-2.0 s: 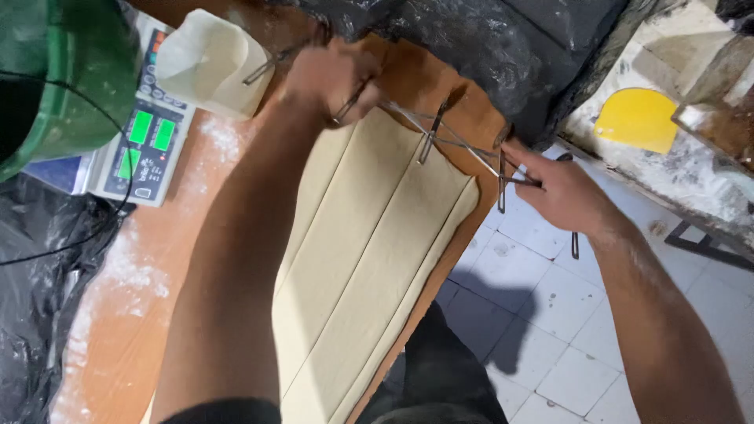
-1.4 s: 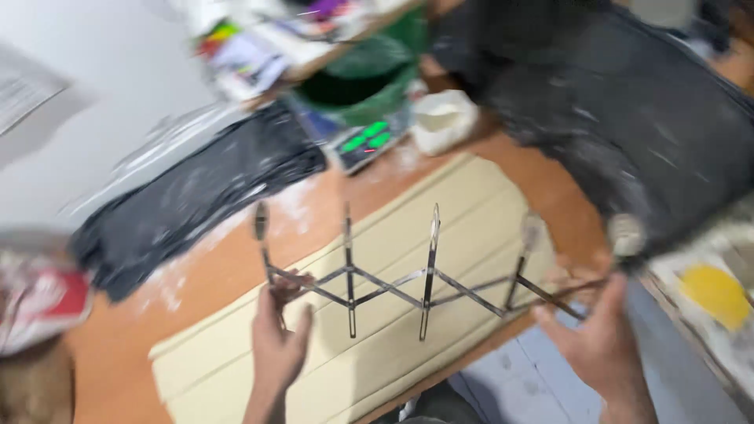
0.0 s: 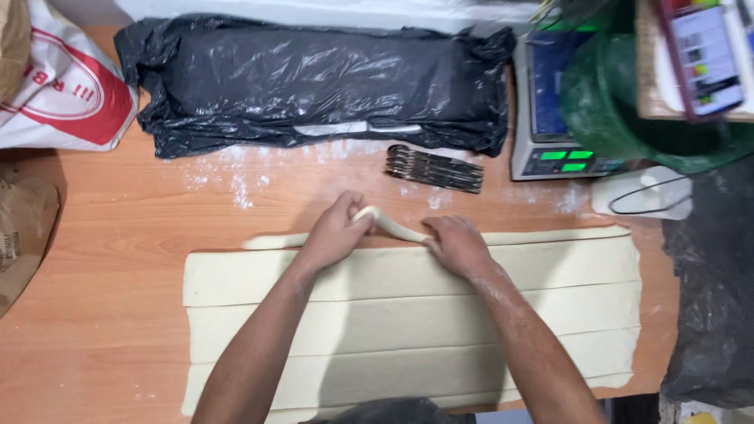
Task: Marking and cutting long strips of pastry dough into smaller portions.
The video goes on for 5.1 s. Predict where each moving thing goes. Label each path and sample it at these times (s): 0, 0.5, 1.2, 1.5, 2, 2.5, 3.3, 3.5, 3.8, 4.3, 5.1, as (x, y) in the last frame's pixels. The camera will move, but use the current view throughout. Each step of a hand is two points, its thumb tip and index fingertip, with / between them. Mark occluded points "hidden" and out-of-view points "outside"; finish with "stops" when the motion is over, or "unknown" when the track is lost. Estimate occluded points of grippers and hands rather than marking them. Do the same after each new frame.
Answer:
thin dough trimming: (406, 232) (533, 187) (303, 249) (137, 204) (102, 191) stops
thin dough trimming: (454, 400) (454, 400) (454, 400) (454, 400) (454, 400) (442, 354) (495, 340) (522, 397) (465, 400) (116, 296) (114, 174)
left hand: (371, 215)/(367, 204) (502, 293)/(498, 221) (317, 273)/(330, 251) (125, 227)/(123, 211) (209, 329)/(195, 310) (273, 404)/(265, 405) outside/(428, 414) outside outside outside/(38, 275) (283, 245)/(279, 222)
right hand: (423, 245)/(424, 219) (621, 217)/(603, 205) (513, 352)/(502, 329) (493, 373)/(490, 362) (503, 387)/(505, 357) (482, 401)/(487, 375) (625, 401)/(604, 387) outside (520, 391)/(513, 362) (298, 392)/(288, 355) (418, 370)/(423, 347)

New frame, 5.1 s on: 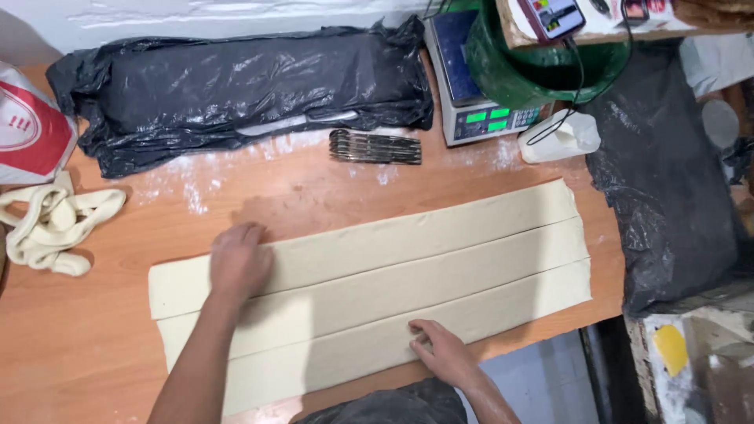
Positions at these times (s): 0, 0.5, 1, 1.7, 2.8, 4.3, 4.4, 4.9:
steel knife: (297, 121) (297, 121) (309, 127) (367, 222) (193, 376) (415, 308) (438, 297) (566, 246)
long wide dough strip: (389, 342) (389, 342) (389, 342) (389, 342) (350, 324) (402, 319) stops
left hand: (268, 248)/(261, 227) (362, 112)/(362, 112) (352, 123)/(349, 119) (447, 283)/(458, 277) (212, 379)/(202, 384) (351, 315)/(318, 297) (360, 314)/(325, 297) (473, 283)/(438, 259)
right hand: (413, 342)/(414, 322) (481, 314)/(476, 301) (497, 267)/(490, 259) (420, 220)/(385, 243) (237, 347)/(223, 338) (445, 281)/(443, 274) (465, 272)/(464, 265) (587, 229)/(583, 225)

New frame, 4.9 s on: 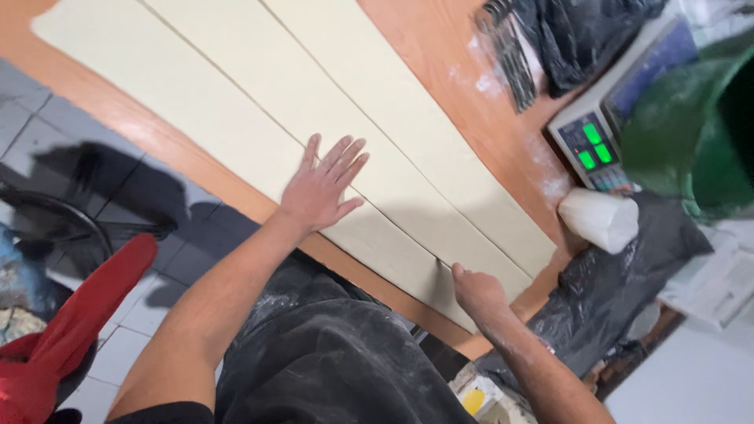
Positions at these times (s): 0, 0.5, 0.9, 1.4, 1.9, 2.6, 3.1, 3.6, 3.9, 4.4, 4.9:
steel knife: (448, 266) (507, 343) (495, 305) outside outside (416, 189) (486, 319) (506, 344) (486, 343) hidden hidden
long wide dough strip: (265, 171) (265, 171) (265, 171) (265, 171) (265, 171) (265, 171) (265, 171) (265, 171) (265, 171) (312, 247) (282, 228)
left hand: (364, 203)/(365, 155) (401, 250)/(406, 200) (365, 225)/(365, 173) outside outside outside (335, 212)/(338, 155) (354, 248)/(364, 198) (286, 228)/(290, 176) outside outside
right hand: (463, 280)/(463, 276) (523, 356)/(520, 350) (507, 328)/(509, 320) outside outside (436, 206)/(432, 199) (502, 338)/(499, 336) (501, 365)/(510, 356) (474, 359)/(486, 361) (354, 277)/(386, 265) outside

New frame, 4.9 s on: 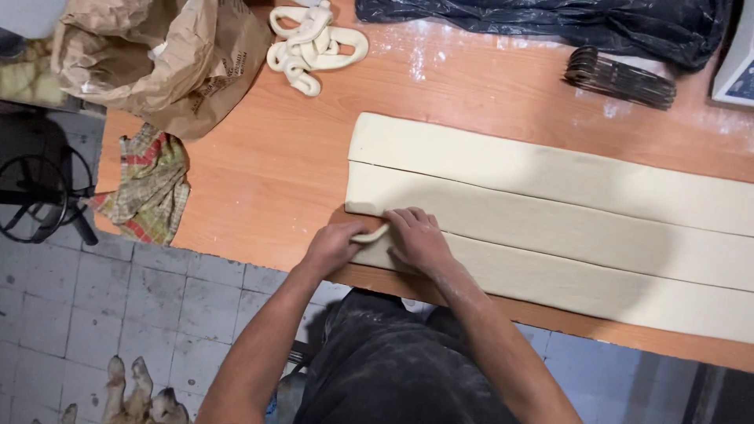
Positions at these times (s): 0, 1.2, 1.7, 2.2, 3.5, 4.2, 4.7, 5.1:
long wide dough strip: (554, 283) (559, 277) (572, 284) (581, 294) (577, 299) (606, 306) (674, 323) (735, 331)
left hand: (365, 243)/(368, 232) (408, 270)/(421, 237) (432, 276)/(448, 248) (493, 297)/(504, 263) (650, 338)/(660, 305) (749, 363)/outside outside outside
right hand: (393, 244)/(389, 209) (436, 277)/(419, 253) (482, 280)/(479, 247) (530, 298)/(525, 272) (696, 343)/(697, 321) outside outside outside

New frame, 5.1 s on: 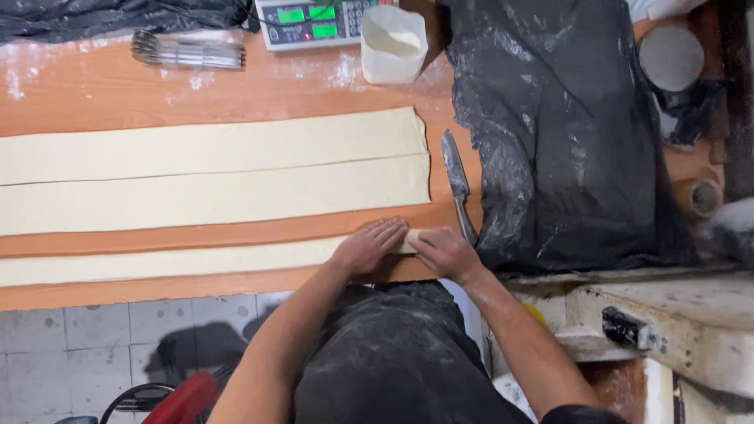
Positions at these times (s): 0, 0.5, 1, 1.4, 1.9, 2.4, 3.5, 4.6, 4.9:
long wide dough strip: (188, 263) (194, 259) (199, 259) (204, 261) (209, 269) (198, 270) (217, 273) stops
long wide dough strip: (188, 199) (188, 199) (188, 199) (188, 199) (188, 199) (188, 199) (247, 216) (137, 202) (167, 199)
left hand: (387, 247)/(404, 224) (395, 249)/(407, 219) (410, 254)/(409, 222) (403, 249)/(409, 220) (407, 255)/(414, 226) (302, 269)/(293, 236) outside outside outside
right hand: (418, 258)/(411, 242) (433, 254)/(422, 240) (421, 237)/(427, 211) (422, 246)/(423, 228) (441, 250)/(438, 225) (374, 270)/(384, 235) (86, 247)/(86, 216) outside outside

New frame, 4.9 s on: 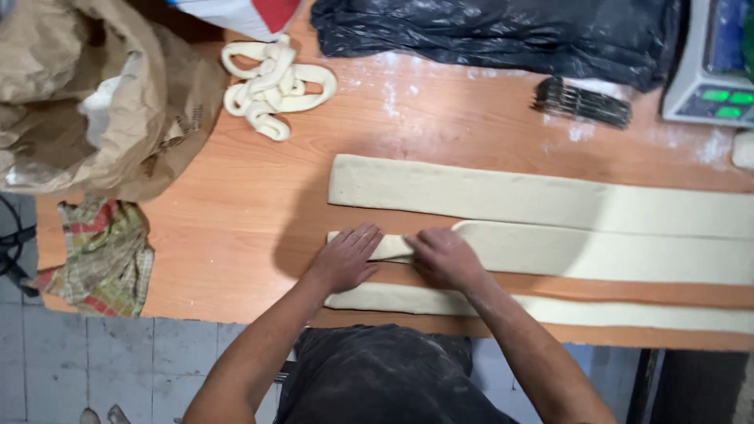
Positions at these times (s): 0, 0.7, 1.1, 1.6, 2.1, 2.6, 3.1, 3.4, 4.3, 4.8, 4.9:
long wide dough strip: (560, 251) (569, 259) (583, 270) (582, 278) (608, 292) (590, 292) (633, 292) (661, 294) (713, 300) (696, 297) (667, 290)
left hand: (379, 265)/(378, 230) (433, 269)/(441, 229) (470, 282)/(480, 247) (533, 290)/(543, 256) (579, 310)/(587, 274) (646, 321)/(642, 279) (704, 322)/(716, 292) outside outside outside (736, 303)/(733, 273)
right hand: (416, 261)/(407, 237) (486, 274)/(478, 233) (516, 284)/(511, 258) (579, 298)/(580, 275) (648, 317)/(643, 278) (678, 322)/(674, 303) outside outside outside outside outside

